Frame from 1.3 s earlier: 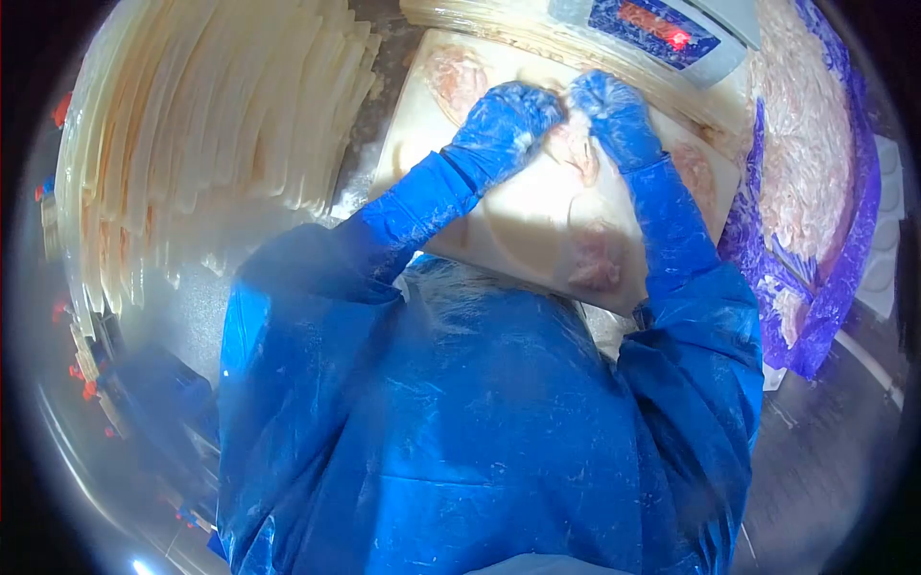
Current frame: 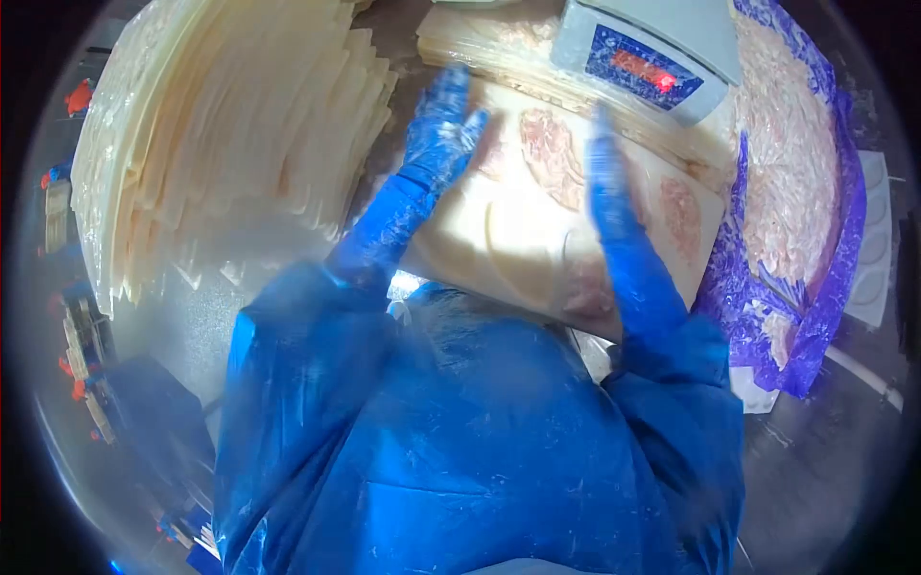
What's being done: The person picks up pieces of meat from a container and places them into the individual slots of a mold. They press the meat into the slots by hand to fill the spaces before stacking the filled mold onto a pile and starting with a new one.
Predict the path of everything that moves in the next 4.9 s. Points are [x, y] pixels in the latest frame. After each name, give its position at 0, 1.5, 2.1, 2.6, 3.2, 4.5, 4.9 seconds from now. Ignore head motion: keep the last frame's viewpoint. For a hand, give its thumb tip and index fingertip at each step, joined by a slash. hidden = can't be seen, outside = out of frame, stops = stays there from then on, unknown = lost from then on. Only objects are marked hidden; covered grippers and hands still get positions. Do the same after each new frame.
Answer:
piece of raw meat: [587, 290] [638, 304] [594, 285] [591, 276] [599, 284] stops
left hand: [492, 123]/[466, 73] [617, 314]/[619, 298] [593, 264]/[588, 252] [555, 274]/[583, 252] [604, 297]/[619, 254] [563, 307]/[572, 267] [554, 218]/[553, 169]
right hand: [571, 141]/[589, 103] [634, 314]/[640, 295] [616, 265]/[618, 252] [611, 313]/[602, 294] [666, 351]/[662, 335] [578, 181]/[568, 162] [627, 201]/[628, 162]

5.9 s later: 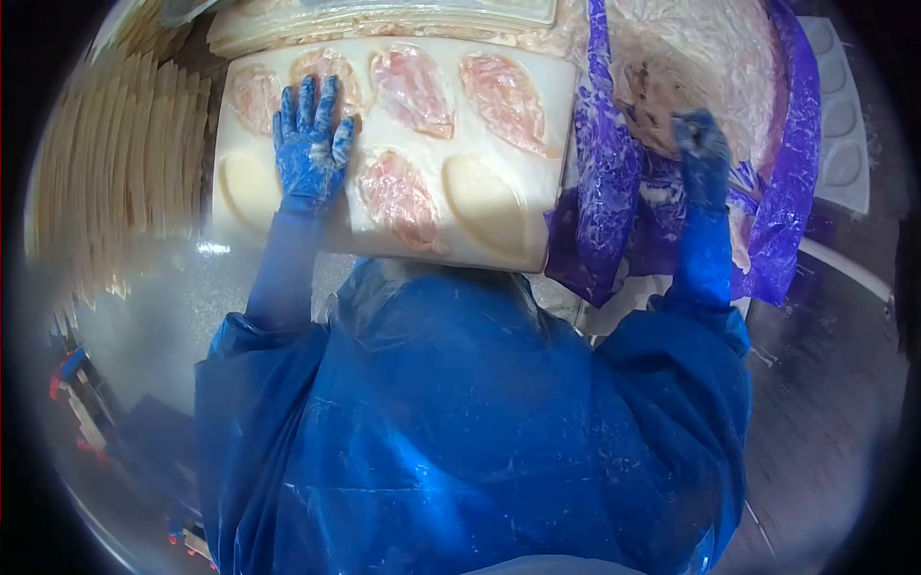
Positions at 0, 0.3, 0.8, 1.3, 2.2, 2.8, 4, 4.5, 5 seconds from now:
piece of raw meat: hidden [688, 113] [498, 203] [497, 236] [484, 209] stops
piece of raw meat: hidden hidden hidden hidden hidden [674, 99] [290, 190] stops
left hand: [351, 122]/[336, 81] [346, 120]/[334, 81] [348, 130]/[338, 94] [467, 235]/[500, 195] [461, 230]/[463, 165] [459, 229]/[463, 169] [380, 186]/[355, 131] unknown
right hand: [668, 130]/[677, 117] [723, 115]/[712, 100] [556, 243]/[556, 223] [516, 251]/[512, 222] [563, 211]/[564, 169] [675, 99]/[687, 85] [470, 199]/[463, 173] [687, 119]/[682, 102] [682, 91]/[684, 80]

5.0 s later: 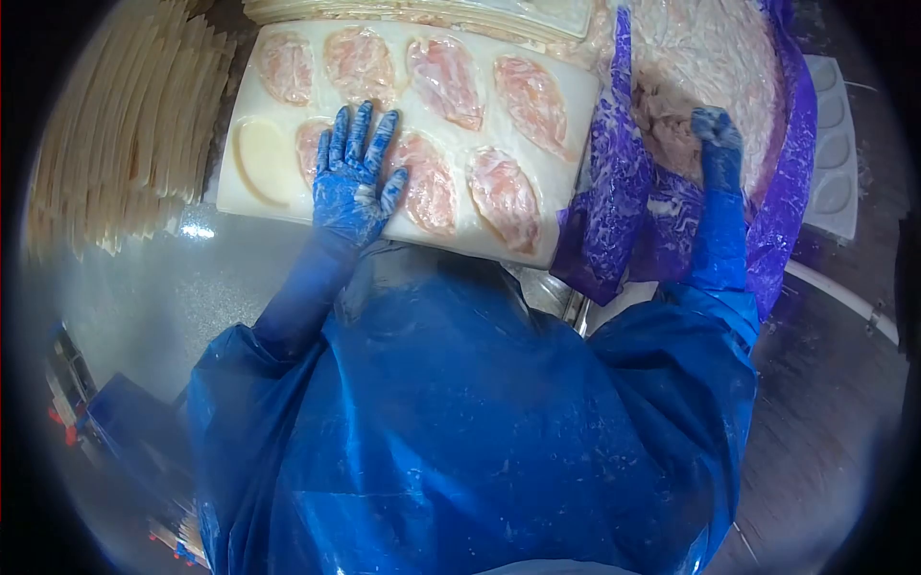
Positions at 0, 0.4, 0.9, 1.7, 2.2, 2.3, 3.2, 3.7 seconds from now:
piece of raw meat: hidden [681, 108] [589, 138] [264, 156] [250, 142] [257, 160] stops
right hand: [690, 115]/[693, 105] [683, 111]/[683, 101] [599, 97]/[592, 74] [287, 207]/[277, 183] [321, 234]/[311, 190] [388, 179]/[386, 138] [568, 61]/[574, 59] [569, 66]/[581, 64]

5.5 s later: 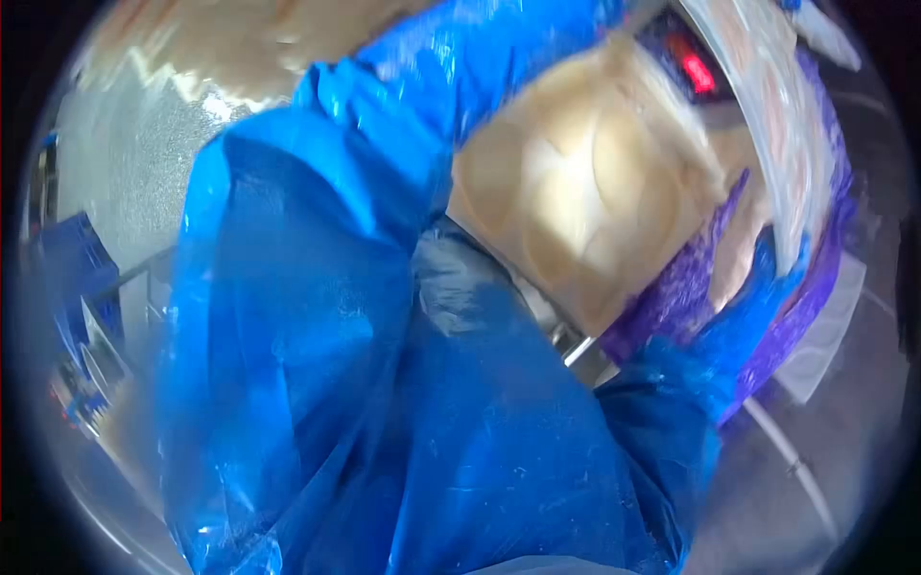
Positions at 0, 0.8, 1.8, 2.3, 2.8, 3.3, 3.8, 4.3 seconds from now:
handful of raw meat pieces: hidden hidden [722, 267] [551, 189] stops
piece of raw meat: hidden hidden hidden hidden [605, 189] [526, 68] [499, 53] hidden
left hand: outside [173, 113]/[227, 46] [743, 285]/[756, 273] [531, 178]/[565, 151] [608, 179]/[626, 163] [527, 30]/[528, 28] [491, 49]/[513, 27] [539, 74]/[539, 15]

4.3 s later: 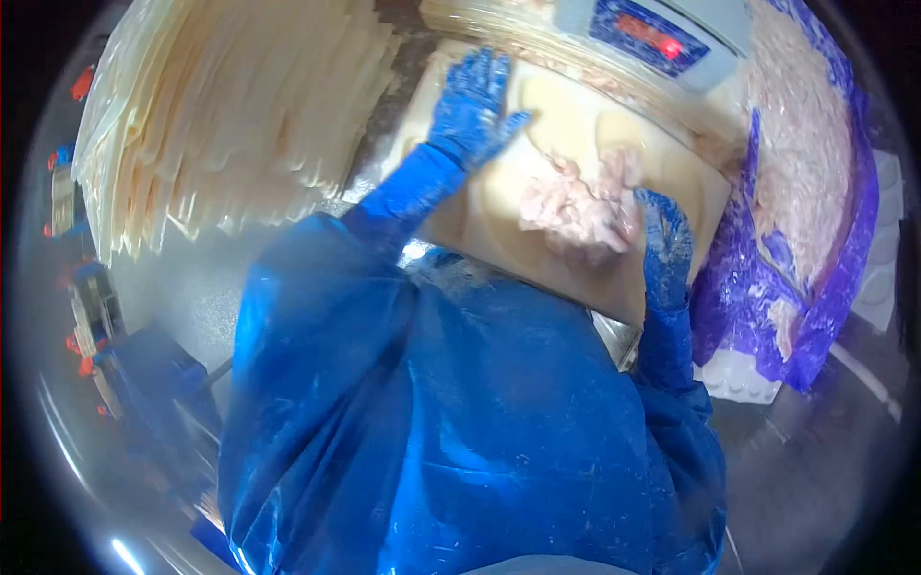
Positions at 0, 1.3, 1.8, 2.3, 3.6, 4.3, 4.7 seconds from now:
piece of raw meat: [620, 175] [689, 204] [688, 185] [681, 196] stops
piece of raw meat: hidden hidden hidden hidden [611, 146] [635, 159] [620, 154]
left hand: [524, 109]/[498, 53] [688, 155]/[701, 148] [668, 229]/[689, 197] [664, 189]/[683, 162] [630, 108]/[625, 100] [620, 170]/[643, 137] [569, 160]/[578, 150]
right hand: [648, 212]/[644, 196] [710, 238]/[719, 225] [676, 218]/[710, 194] [699, 208]/[735, 191] [686, 174]/[682, 167] [607, 220]/[619, 183] [604, 203]/[620, 159]

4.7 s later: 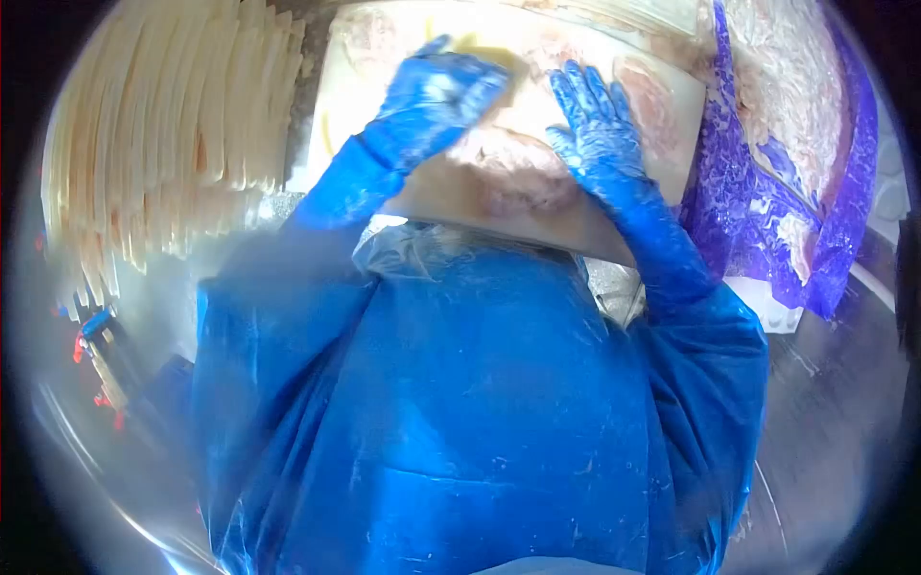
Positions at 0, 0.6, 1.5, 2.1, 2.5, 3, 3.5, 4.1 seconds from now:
piece of raw meat: hidden [481, 125] [458, 45] [455, 53] stops
piece of raw meat: hidden hidden hidden hidden hidden hidden [467, 146] [314, 145]
left hand: [486, 85]/[497, 72] [461, 124]/[455, 102] [450, 77]/[456, 37] [425, 43]/[380, 4] [558, 135]/[560, 69] [484, 131]/[493, 87] [484, 175]/[491, 118] [358, 175]/[344, 127]
right hand: [552, 127]/[558, 73] [494, 120]/[492, 96] [466, 110]/[458, 52] [560, 19]/outside [620, 119]/[639, 81] [554, 164]/[566, 134] [497, 148]/[492, 132] [385, 229]/[363, 183]

